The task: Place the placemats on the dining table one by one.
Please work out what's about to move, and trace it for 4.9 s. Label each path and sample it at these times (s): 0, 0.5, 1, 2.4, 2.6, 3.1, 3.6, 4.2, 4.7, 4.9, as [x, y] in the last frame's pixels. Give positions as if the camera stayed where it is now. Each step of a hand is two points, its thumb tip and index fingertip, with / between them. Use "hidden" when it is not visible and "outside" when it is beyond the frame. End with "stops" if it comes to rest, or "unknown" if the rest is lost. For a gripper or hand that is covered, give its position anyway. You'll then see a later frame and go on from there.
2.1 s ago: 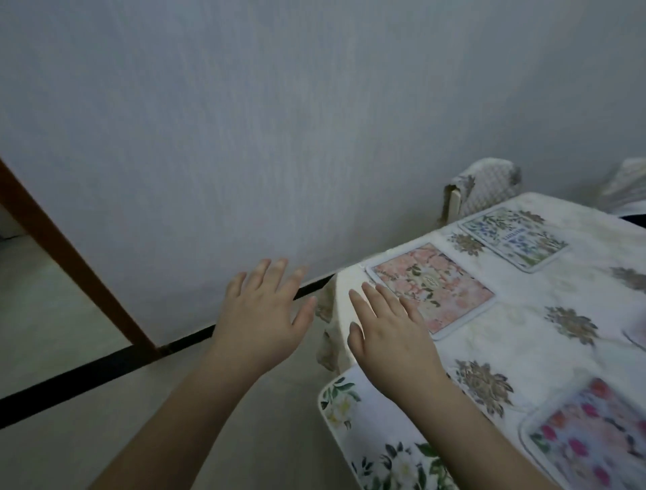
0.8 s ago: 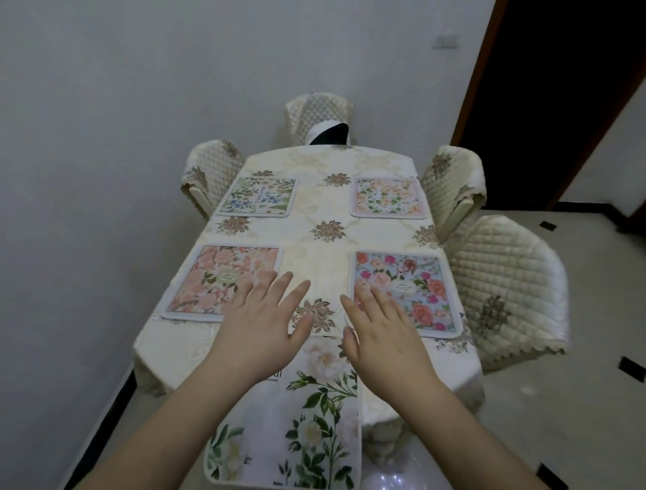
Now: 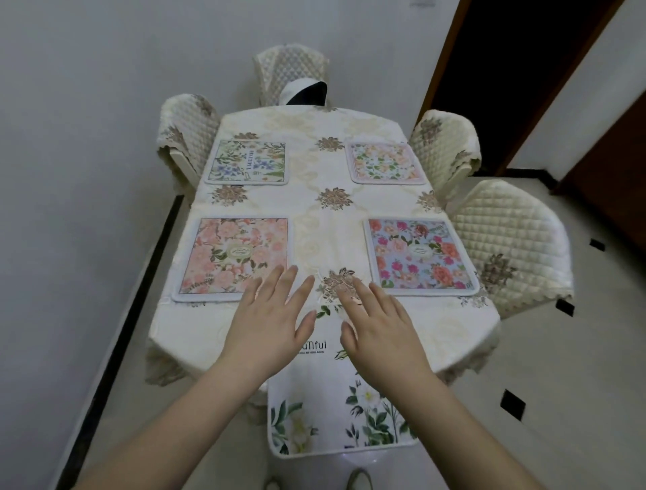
white floral placemat: [342, 372] [342, 372] [338, 372] [343, 369] [338, 372] [325, 318] [316, 261] [387, 267] [581, 332] outside
left hand: [310, 310]/[302, 284] [318, 349]/[313, 325] [292, 381]/[286, 373] [289, 372]/[269, 341] [281, 373]/[267, 338] [253, 316]/[243, 281] [219, 245]/[219, 212] [294, 222]/[298, 194] [486, 252]/[497, 222] [602, 287]/[613, 255]
right hand: [348, 327]/[344, 295] [364, 348]/[363, 319] [383, 362]/[390, 335] [393, 372]/[401, 341] [390, 373]/[396, 336] [391, 316]/[402, 282] [404, 267]/[415, 228] [483, 289]/[502, 251] outside outside

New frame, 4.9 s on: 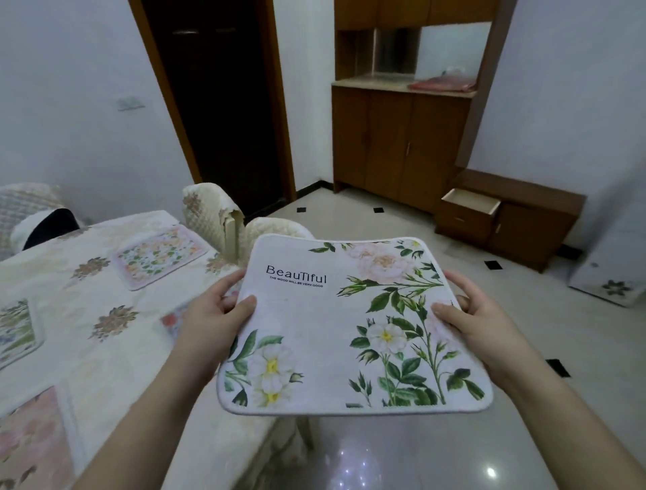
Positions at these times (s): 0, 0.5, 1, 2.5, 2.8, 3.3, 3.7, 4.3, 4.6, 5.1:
white floral placemat: [347, 312] [453, 267] [407, 216] [370, 137] [347, 130] [337, 120] [318, 119] [260, 121] [246, 123] [231, 124]
left hand: [254, 297]/[251, 269] [367, 246]/[367, 222] [344, 205]/[345, 186] [335, 131]/[331, 122] [313, 126]/[309, 119] [309, 119]/[304, 113] [292, 121]/[287, 113] [234, 125]/[226, 119] [221, 127]/[214, 121] [210, 128]/[201, 123]
right hand: [431, 304]/[435, 269] [541, 273]/[543, 244] [470, 216]/[476, 196] [404, 129]/[403, 122] [378, 123]/[377, 116] [362, 112]/[360, 106] [339, 111]/[336, 104] [280, 113]/[277, 109] [266, 115]/[264, 111] [246, 116]/[242, 112]

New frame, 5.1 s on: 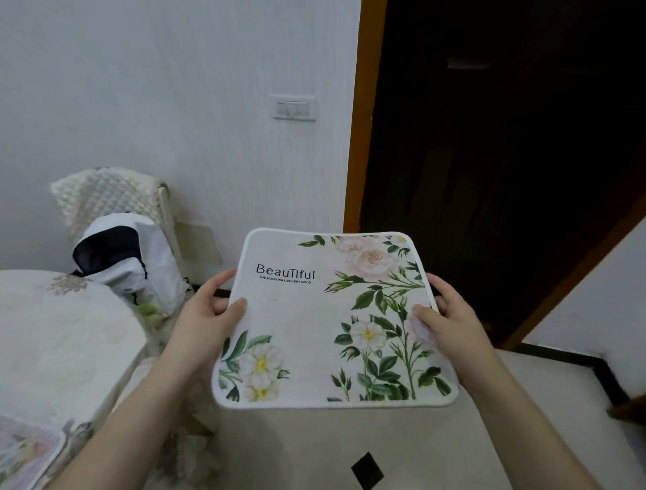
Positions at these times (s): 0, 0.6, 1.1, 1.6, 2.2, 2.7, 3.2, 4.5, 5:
white floral placemat: [331, 308] [245, 252] [204, 226] [206, 195] [147, 207] [79, 229] [58, 241] [5, 298] outside
left hand: [245, 300]/[238, 270] [177, 265]/[171, 244] [150, 241]/[141, 224] [158, 215]/[147, 205] [97, 239]/[78, 232] [19, 266]/outside [7, 283]/outside [11, 342]/outside [16, 332]/[13, 335]
right hand: [415, 303]/[424, 273] [308, 238]/[309, 218] [261, 214]/[260, 197] [246, 183]/[242, 171] [182, 190]/[175, 179] [123, 209]/[113, 194] [90, 217]/[78, 210] [3, 266]/outside outside

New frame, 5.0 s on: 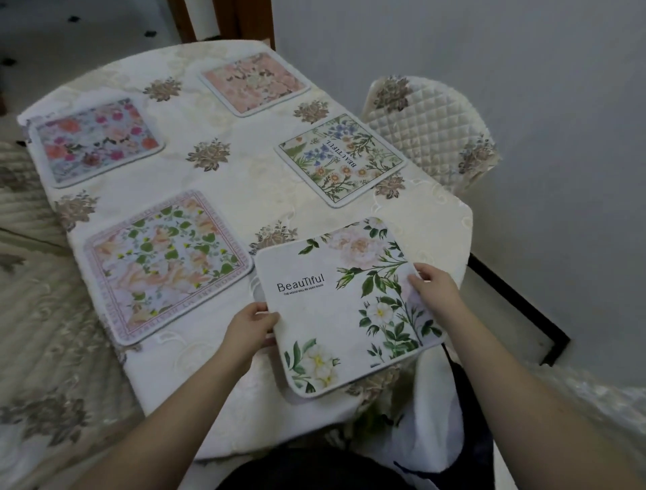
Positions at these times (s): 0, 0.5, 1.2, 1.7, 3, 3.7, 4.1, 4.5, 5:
left hand: [277, 316]/[278, 313] [289, 336]/[289, 332] [291, 336]/[284, 334] [351, 359]/[350, 352] [314, 324]/[307, 304] [315, 324]/[307, 293] [296, 314]/[277, 283] [297, 312]/[267, 288] [297, 314]/[268, 289]
right hand: [412, 276]/[407, 269] [398, 260]/[397, 254] [401, 269]/[401, 260] [382, 322]/[375, 305] [342, 312]/[338, 287] [368, 267]/[380, 245] [352, 247]/[365, 228] [284, 281]/[279, 258] [291, 275]/[287, 251]

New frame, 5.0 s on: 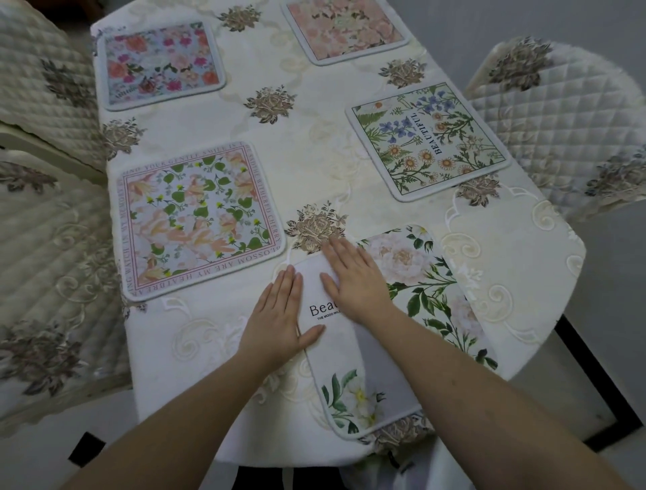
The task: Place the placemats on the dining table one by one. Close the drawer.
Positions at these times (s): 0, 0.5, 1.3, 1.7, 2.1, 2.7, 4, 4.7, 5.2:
left hand: [321, 320]/[294, 280] [320, 321]/[296, 272] [321, 325]/[306, 276] [311, 375]/[327, 344] [284, 401]/[315, 360] outside/[316, 440] outside outside unknown
right hand: [324, 272]/[328, 241] [423, 276]/[443, 251] [433, 365]/[466, 346] [331, 388]/[361, 370] [308, 441]/[337, 414] outside outside outside unknown

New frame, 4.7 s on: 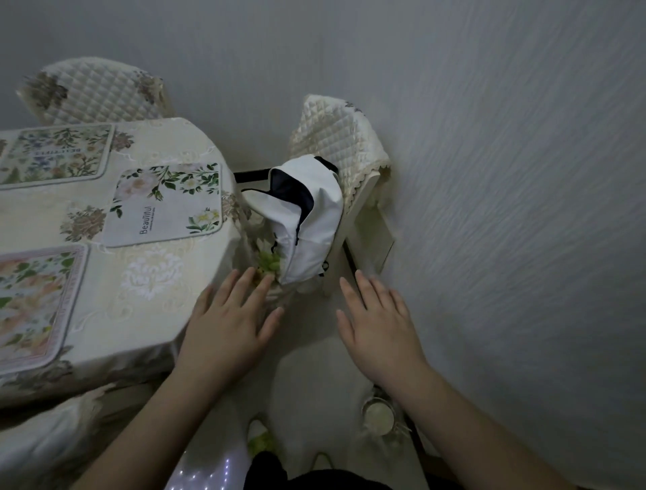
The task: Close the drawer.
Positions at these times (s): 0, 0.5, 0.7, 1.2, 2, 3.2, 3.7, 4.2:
left hand: [278, 309]/[267, 278] [55, 443]/[46, 365] outside unknown
right hand: [341, 309]/[347, 285] [197, 362]/[203, 312] outside unknown

